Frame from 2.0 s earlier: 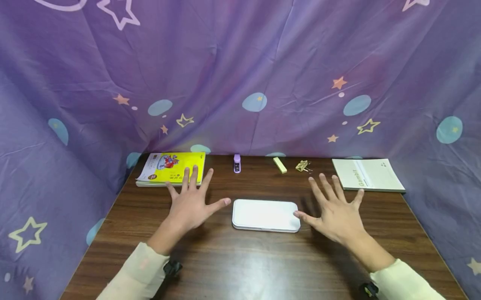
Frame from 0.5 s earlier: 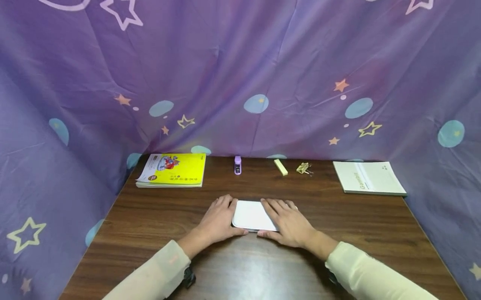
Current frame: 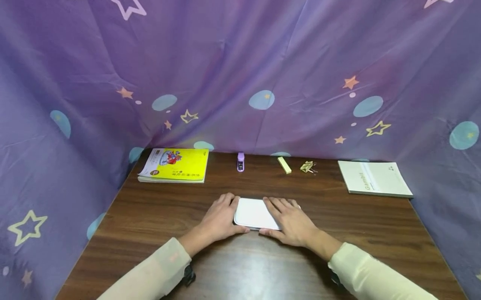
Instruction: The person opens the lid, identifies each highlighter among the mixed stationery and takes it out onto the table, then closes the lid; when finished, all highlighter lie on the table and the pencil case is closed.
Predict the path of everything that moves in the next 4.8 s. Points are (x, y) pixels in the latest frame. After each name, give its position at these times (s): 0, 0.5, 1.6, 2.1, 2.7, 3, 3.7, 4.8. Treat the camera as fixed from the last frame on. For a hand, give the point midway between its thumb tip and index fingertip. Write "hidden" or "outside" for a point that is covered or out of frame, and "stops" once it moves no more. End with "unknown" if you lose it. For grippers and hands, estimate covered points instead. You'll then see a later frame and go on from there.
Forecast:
right hand: (268, 212) (269, 212) (270, 212) (271, 211) (274, 207) (278, 204) (290, 186) (282, 204)

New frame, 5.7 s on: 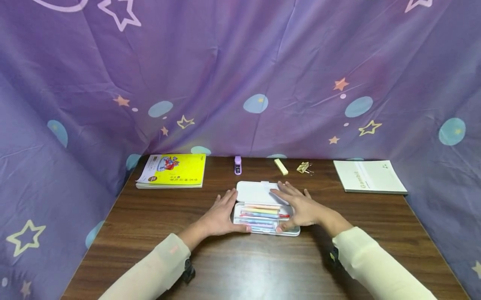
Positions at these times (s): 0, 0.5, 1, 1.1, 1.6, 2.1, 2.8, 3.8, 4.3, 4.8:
orange highlighter: (262, 207) (262, 207) (262, 207) (262, 207) (260, 206) (261, 207) (265, 205) (298, 200) (318, 202) (323, 205)
right hand: (279, 206) (269, 204) (266, 208) (267, 208) (266, 208) (267, 208) (270, 204) (302, 199) (321, 201) (326, 204)

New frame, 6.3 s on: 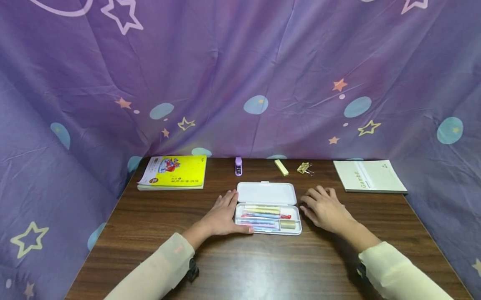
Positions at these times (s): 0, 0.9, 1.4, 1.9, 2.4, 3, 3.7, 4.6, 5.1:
yellow highlighter: (262, 211) (262, 211) (258, 210) (258, 208) (264, 206) (283, 204) (308, 201) (325, 208) (325, 208)
right hand: (307, 203) (264, 210) (263, 210) (264, 209) (272, 205) (288, 201) (313, 200) (328, 206) (328, 206)

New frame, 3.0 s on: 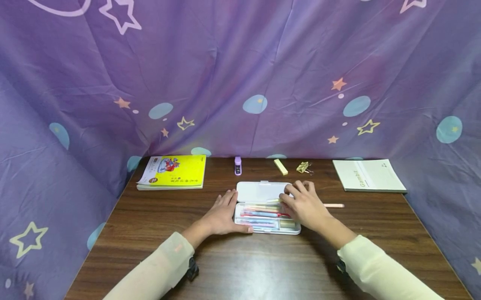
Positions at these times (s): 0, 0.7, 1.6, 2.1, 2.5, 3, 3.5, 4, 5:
yellow highlighter: (283, 203) (307, 200) (324, 207) stops
right hand: (287, 200) (312, 199) (327, 205) (327, 206) (328, 206) (328, 206) (327, 205) (318, 204) (269, 211)

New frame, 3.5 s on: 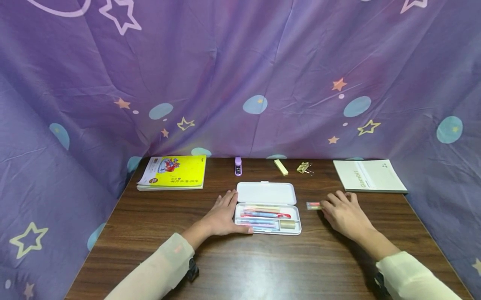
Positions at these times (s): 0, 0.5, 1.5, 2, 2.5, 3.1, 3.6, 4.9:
blue highlighter: (261, 214) (261, 214) (261, 214) (260, 213) (260, 212) (266, 209) (283, 205) (323, 210)
right hand: (328, 206) (318, 204) (269, 211) (268, 212) (268, 211) (274, 206) (288, 203) (334, 209)

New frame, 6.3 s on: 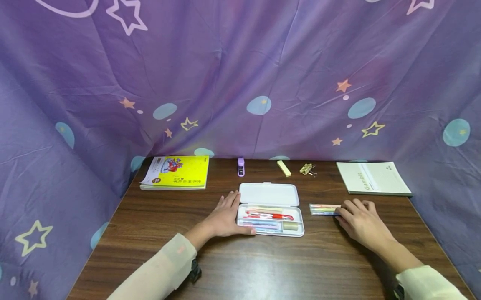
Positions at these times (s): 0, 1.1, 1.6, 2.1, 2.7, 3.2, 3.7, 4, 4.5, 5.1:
peach-pink highlighter: (265, 211) (265, 211) (265, 211) (265, 211) (262, 210) (262, 210) (267, 208) (273, 205) (288, 201) (315, 201)
right hand: (340, 212) (283, 206) (270, 210) (270, 211) (269, 210) (269, 210) (274, 206) (279, 204) (296, 202) (320, 200)

